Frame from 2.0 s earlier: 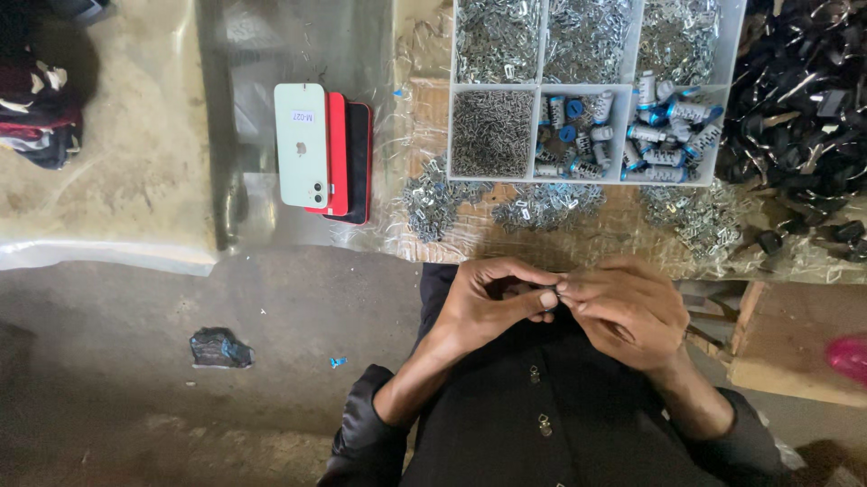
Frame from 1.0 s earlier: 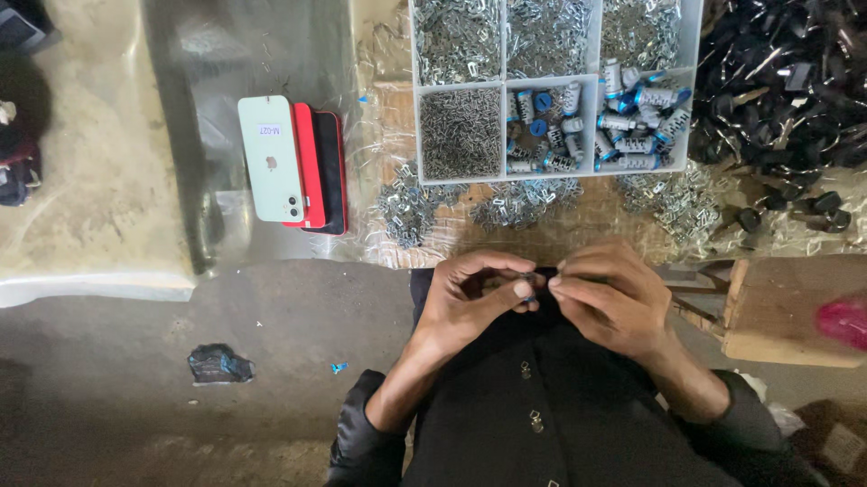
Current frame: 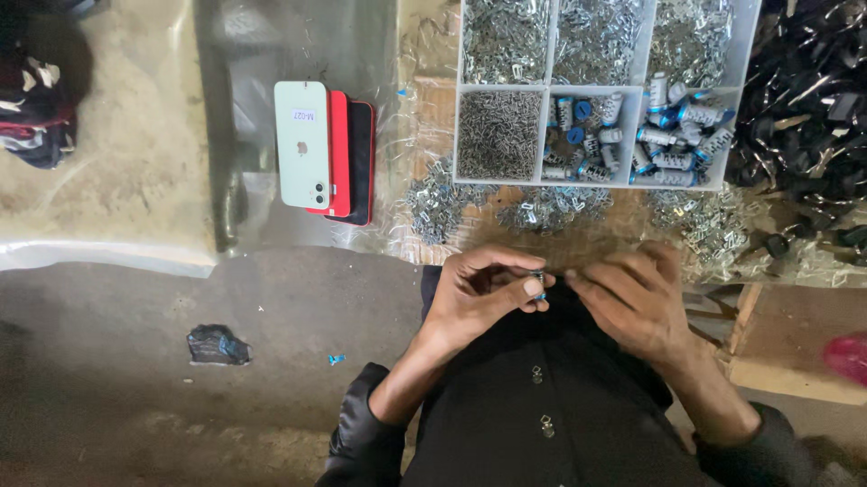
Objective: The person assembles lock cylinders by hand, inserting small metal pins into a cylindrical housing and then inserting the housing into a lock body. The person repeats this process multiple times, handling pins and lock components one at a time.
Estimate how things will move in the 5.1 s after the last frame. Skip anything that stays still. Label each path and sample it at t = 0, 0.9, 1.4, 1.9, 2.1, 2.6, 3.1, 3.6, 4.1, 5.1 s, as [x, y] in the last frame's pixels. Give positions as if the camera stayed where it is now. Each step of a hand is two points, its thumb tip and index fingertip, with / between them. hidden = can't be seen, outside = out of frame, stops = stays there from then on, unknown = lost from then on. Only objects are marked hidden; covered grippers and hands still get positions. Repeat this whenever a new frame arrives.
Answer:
grey lock cylinder with blue cap: [538, 285] [542, 286] [489, 283] [400, 264] [402, 266] [430, 274] [513, 290] [594, 294] [601, 298] [583, 285]
key with black head: hidden hidden hidden hidden hidden hidden hidden hidden [782, 282] [615, 286]
left hand: [533, 285]/[540, 264] [536, 295]/[539, 275] [485, 283]/[484, 263] [394, 266]/[388, 249] [398, 269]/[392, 250] [422, 272]/[423, 253] [507, 295]/[512, 277] [589, 295]/[596, 276] [600, 312]/[607, 285] [584, 297]/[580, 272]
right hand: [569, 286]/[568, 274] [550, 305]/[567, 312] [534, 292]/[529, 276] [440, 284]/[441, 237] [441, 273]/[451, 235] [472, 279]/[473, 275] [520, 312]/[533, 308] [791, 274]/[810, 243] [786, 269]/[785, 257] [601, 297]/[602, 267]

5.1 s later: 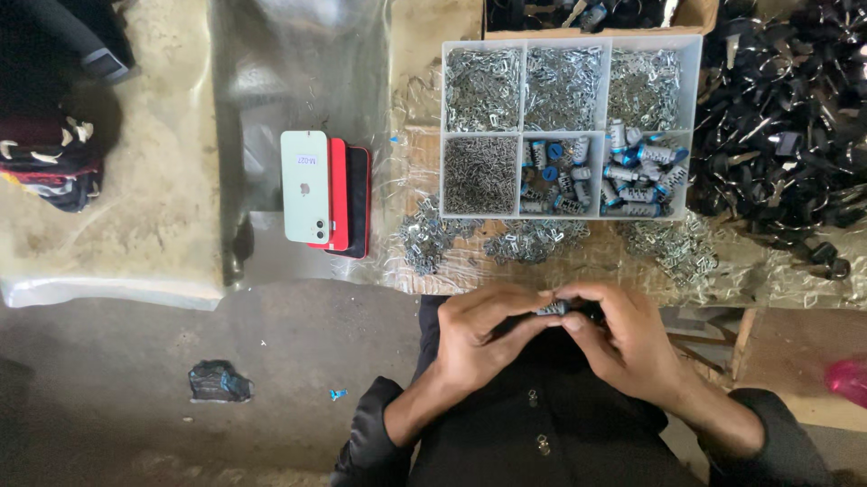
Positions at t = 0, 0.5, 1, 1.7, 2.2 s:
grey lock cylinder with blue cap: [551, 308] [603, 233] [659, 152] hidden hidden
key with black head: [583, 310] [582, 319] [691, 169] hidden hidden
left hand: [549, 319]/[544, 297] [556, 339]/[557, 320] [524, 289]/[511, 272] [499, 223]/[492, 215] [439, 247]/[429, 161]
right hand: [571, 320]/[570, 292] [567, 332]/[572, 314] [667, 230]/[648, 229] outside [471, 17]/outside

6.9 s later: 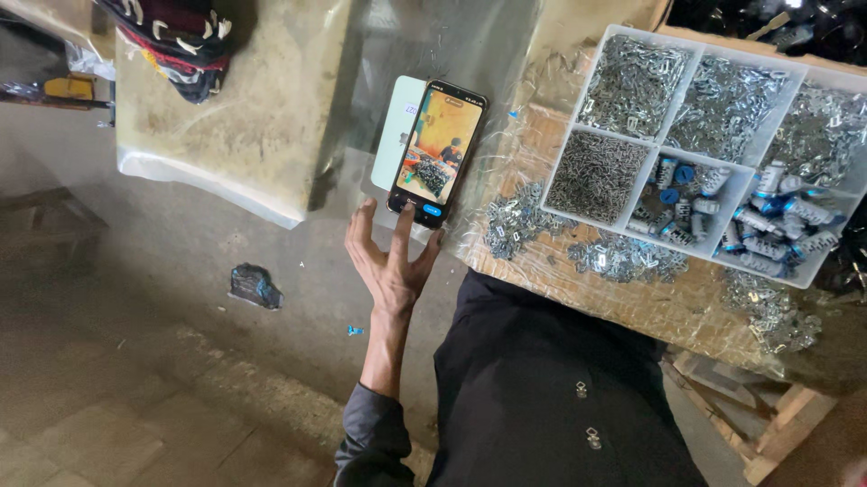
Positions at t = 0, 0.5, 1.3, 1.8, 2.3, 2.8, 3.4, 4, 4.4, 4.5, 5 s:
grey lock cylinder with blue cap: hidden hidden hidden hidden [693, 231] [506, 209] [557, 209] [577, 215] [581, 215] [581, 217] [536, 200]
left hand: [434, 232]/[406, 207] [436, 233]/[408, 215] [459, 197]/[429, 158] [627, 219]/[643, 202] [674, 229]/[669, 209] [521, 220]/[518, 193] [548, 218]/[552, 187] [571, 227]/[576, 193] [572, 224]/[581, 192] [571, 225]/[578, 194] [527, 203]/[526, 182]

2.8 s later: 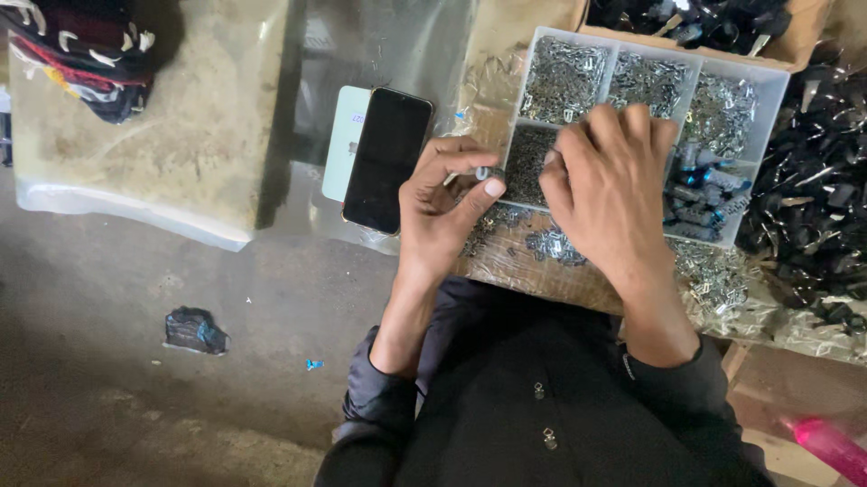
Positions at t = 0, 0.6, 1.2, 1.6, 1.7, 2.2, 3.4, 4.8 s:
grey lock cylinder with blue cap: [485, 174] [531, 174] [552, 175] [555, 176] [554, 179] [510, 168] [542, 187] [508, 177]
left hand: [501, 184]/[496, 157] [524, 183]/[524, 154] [547, 187]/[548, 154] [548, 185]/[552, 154] [546, 188]/[548, 158] [502, 172]/[499, 151] [537, 196]/[540, 168] [502, 182]/[499, 157]
right hand: [548, 160]/[568, 162] [546, 173]/[561, 166] [569, 169]/[581, 173] [570, 175]/[581, 173] [565, 181]/[577, 178] [544, 154]/[566, 153] [551, 198]/[560, 192] [551, 150]/[573, 153]

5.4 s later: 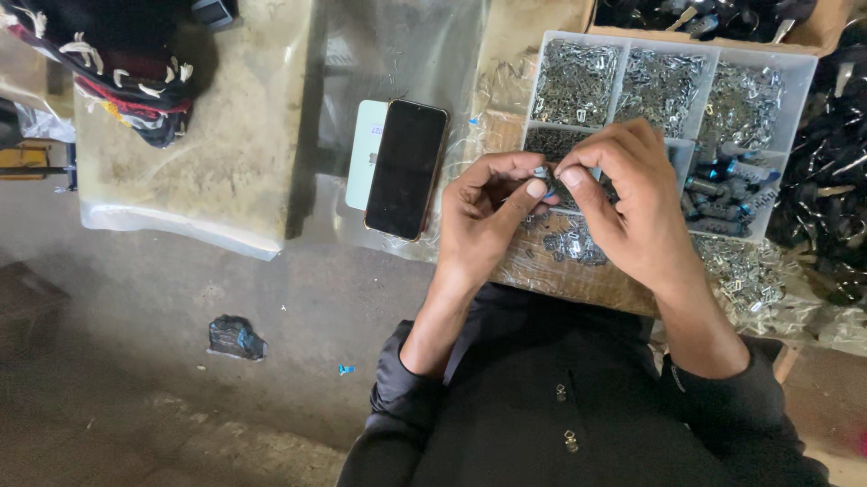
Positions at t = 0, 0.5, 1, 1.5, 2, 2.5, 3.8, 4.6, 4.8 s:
grey lock cylinder with blue cap: [545, 181] [554, 189] [560, 186] [557, 186] [560, 183] [536, 211] [650, 344] [652, 342] [644, 338]
left hand: [538, 186]/[538, 160] [549, 196]/[548, 167] [552, 194]/[553, 167] [551, 193]/[548, 168] [544, 186]/[547, 162] [529, 217]/[523, 190] [640, 343]/[648, 322] [654, 356]/[657, 338] [650, 353]/[650, 330]
right hand: [567, 172]/[572, 170] [566, 175]/[580, 178] [568, 179]/[589, 184] [571, 182]/[591, 186] [593, 369]/[585, 353] outside [673, 346]/[685, 340] [678, 332]/[722, 294] [687, 332]/[703, 320]

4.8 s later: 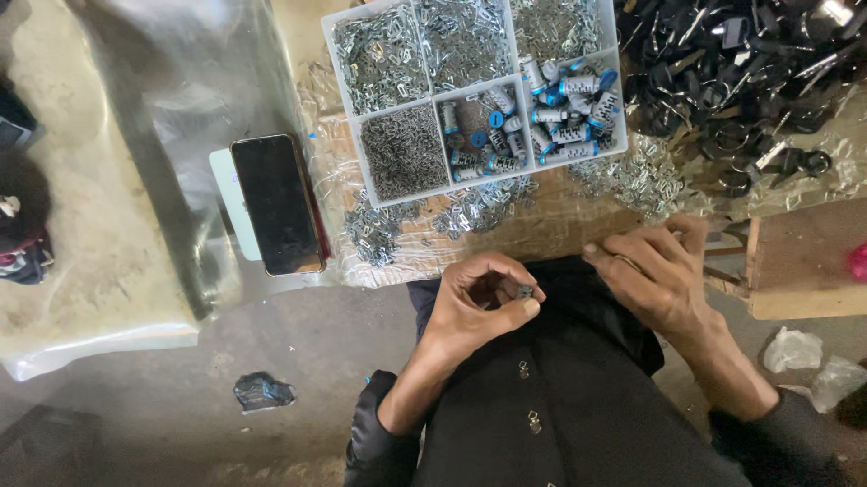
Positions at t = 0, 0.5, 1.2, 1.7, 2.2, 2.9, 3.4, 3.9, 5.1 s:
grey lock cylinder with blue cap: [524, 294] [529, 291] [519, 289] [514, 290] [501, 287] [510, 289] [477, 278] [482, 281] [497, 284]
left hand: [535, 306]/[527, 283] [524, 294]/[526, 278] [519, 297]/[525, 278] [508, 290]/[510, 270] [492, 284]/[498, 266] [508, 301]/[511, 280] [474, 281]/[474, 260] [479, 284]/[477, 261] [491, 290]/[494, 273]
right hand: [583, 261]/[588, 246] [548, 304]/[563, 298] [549, 280]/[580, 218] [554, 269]/[577, 210] [555, 265]/[556, 252] [527, 314]/[537, 309] [513, 270]/[513, 234] [525, 266]/[526, 256] [500, 289]/[519, 293]

